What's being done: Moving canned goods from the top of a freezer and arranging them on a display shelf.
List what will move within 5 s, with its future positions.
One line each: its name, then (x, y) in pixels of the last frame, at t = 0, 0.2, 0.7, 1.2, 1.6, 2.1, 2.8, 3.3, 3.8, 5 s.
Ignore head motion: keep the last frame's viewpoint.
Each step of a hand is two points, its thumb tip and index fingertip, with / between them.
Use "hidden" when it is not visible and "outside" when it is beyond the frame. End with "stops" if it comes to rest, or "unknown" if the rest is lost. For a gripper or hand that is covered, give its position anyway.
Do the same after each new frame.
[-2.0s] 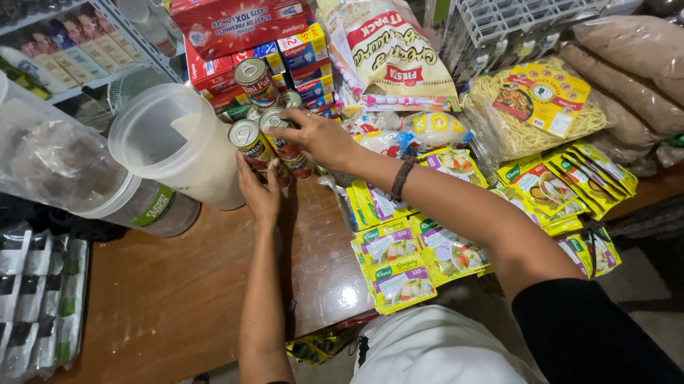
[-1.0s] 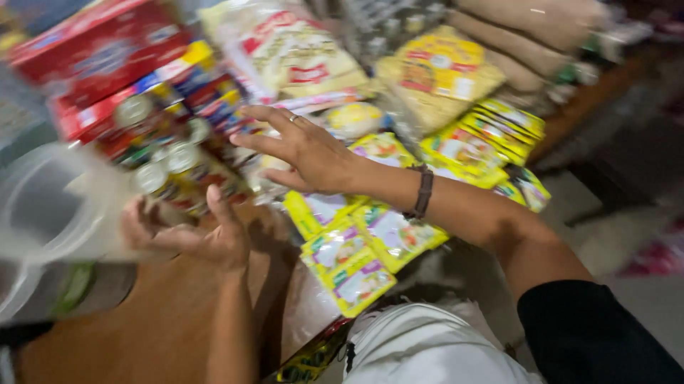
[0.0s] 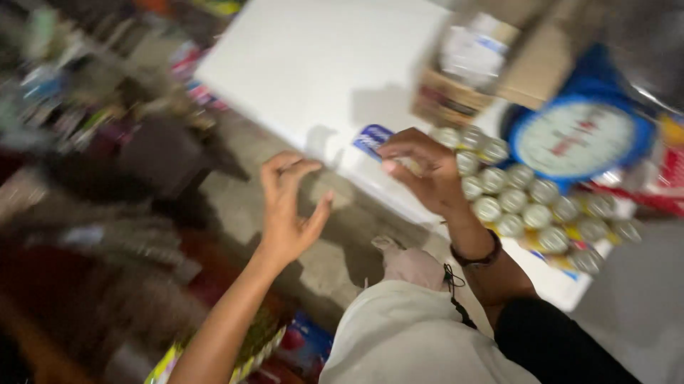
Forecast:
yellow Argentina can: hidden (422, 151) (422, 158) (389, 155) (275, 216) outside outside outside outside hidden
yellow Argentina can: hidden (434, 171) (433, 176) (429, 164) (326, 174) (174, 350) outside outside outside hidden
left hand: (328, 192)/(313, 166) (390, 164)/(392, 136) (413, 173)/(432, 145) (393, 170)/(383, 136) (243, 218)/(272, 199) outside outside outside outside outside
right hand: (387, 168)/(385, 154) (452, 159)/(456, 145) (426, 194)/(438, 162) (414, 182)/(424, 149) (325, 154)/(310, 160) (142, 342)/(147, 359) outside outside outside outside

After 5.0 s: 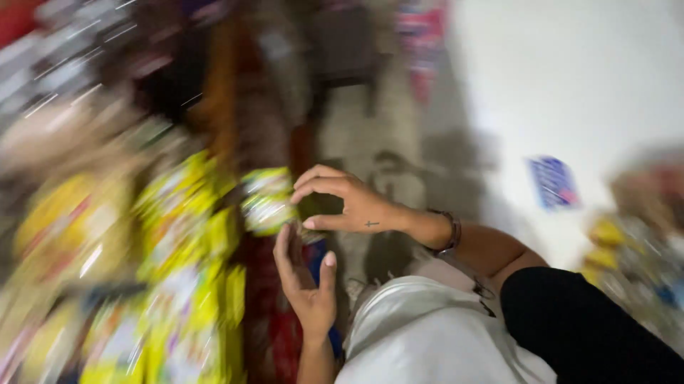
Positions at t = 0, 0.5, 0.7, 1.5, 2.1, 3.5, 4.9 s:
yellow Argentina can: (640, 197) (640, 197) (640, 197) (600, 176) (458, 149) outside outside
yellow Argentina can: hidden outside outside (669, 199) (511, 137) outside outside
left hand: (330, 255)/(287, 227) (547, 214)/(556, 177) (574, 206)/(596, 175) (580, 197)/(598, 163) (433, 130)/(461, 146) outside outside
right hand: (308, 227)/(295, 206) (578, 228)/(598, 214) (613, 240)/(640, 231) (592, 220)/(632, 212) (522, 133)/(484, 138) outside outside

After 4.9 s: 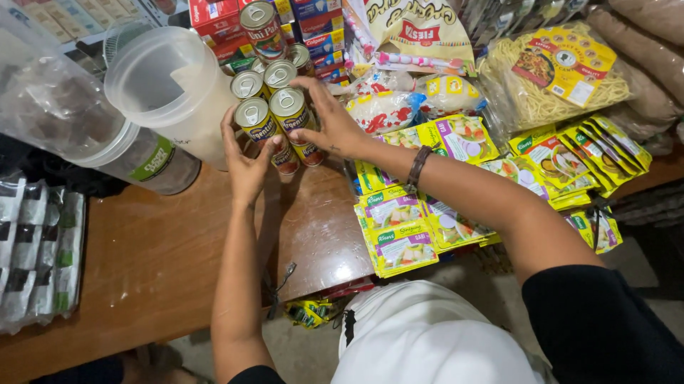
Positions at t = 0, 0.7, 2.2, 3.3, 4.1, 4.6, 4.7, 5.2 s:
yellow Argentina can: (260, 124) (260, 126) hidden hidden hidden (260, 87) stops
yellow Argentina can: (293, 114) (297, 117) hidden hidden hidden (288, 78) stops
yellow Argentina can: hidden hidden outside outside (542, 361) (337, 261) (297, 233) (283, 154)
yellow Argentina can: hidden hidden outside outside outside (389, 256) (342, 226) (313, 141)
left hand: (279, 138)/(238, 105) (288, 143)/(239, 109) outside outside (545, 355)/(552, 341) (357, 288)/(344, 233) (317, 256)/(303, 211) (299, 167)/(279, 136)
right hand: (290, 135)/(293, 81) (299, 145)/(299, 84) outside outside outside/(584, 361) (374, 280)/(391, 232) (330, 248)/(354, 203) (309, 155)/(327, 126)

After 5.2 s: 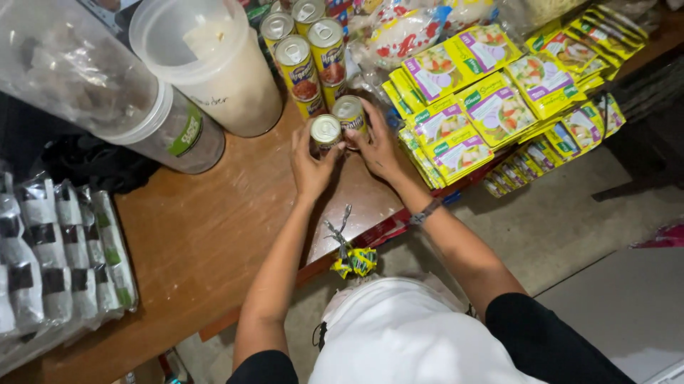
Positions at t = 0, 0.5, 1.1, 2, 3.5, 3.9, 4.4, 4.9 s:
yellow Argentina can: (326, 135) (322, 119) (321, 119) hidden hidden hidden (366, 107) (366, 107)
yellow Argentina can: (351, 117) (349, 107) (346, 107) hidden hidden hidden (389, 94) (389, 94)
yellow Argentina can: hidden hidden hidden hidden outside (569, 306) (463, 225) (352, 87)
yellow Argentina can: hidden hidden hidden hidden outside (609, 336) (501, 229) (398, 69)
left hand: (343, 146)/(318, 118) (336, 134)/(309, 112) (335, 134)/(307, 111) (421, 216)/(401, 178) outside/(654, 381) (570, 286)/(569, 299) (468, 225)/(453, 204) (373, 102)/(340, 71)
right hand: (348, 132)/(361, 100) (346, 130)/(363, 90) (347, 132)/(365, 90) (441, 238)/(459, 206) outside (608, 327)/(597, 306) (499, 225)/(495, 190) (388, 87)/(404, 36)

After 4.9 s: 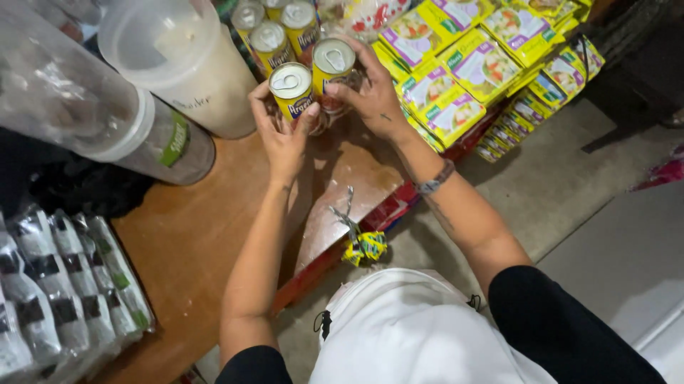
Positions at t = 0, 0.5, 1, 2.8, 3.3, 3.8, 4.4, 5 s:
yellow Argentina can: (295, 96) (291, 81) (292, 82) (308, 76) stops
yellow Argentina can: (335, 73) (321, 57) (322, 59) (334, 54) stops
left hand: (318, 107)/(281, 83) (311, 90)/(270, 73) (318, 105)/(276, 89) unknown
right hand: (329, 91)/(336, 40) (320, 75)/(330, 26) (321, 95)/(341, 49) (460, 229)/(455, 220) (603, 279)/(605, 271) outside outside outside

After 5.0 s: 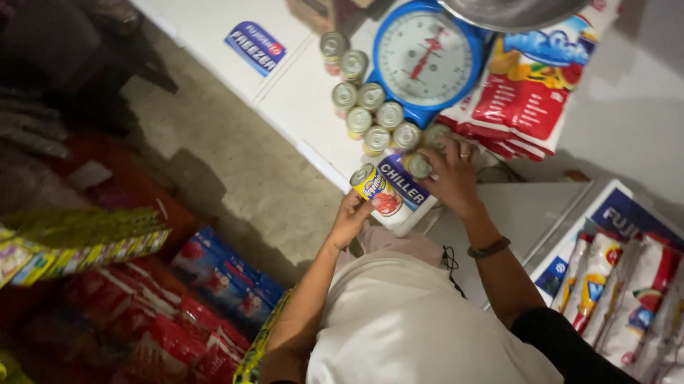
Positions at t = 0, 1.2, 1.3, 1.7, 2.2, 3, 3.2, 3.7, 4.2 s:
yellow Argentina can: (375, 189) outside outside outside outside outside outside outside hidden
yellow Argentina can: (417, 164) outside outside outside outside outside outside outside hidden
left hand: (377, 201)/(379, 188) outside outside outside outside outside outside outside (203, 294)/(172, 298)
right hand: (418, 181)/(420, 150) outside outside outside outside outside outside outside (260, 245)/(243, 227)

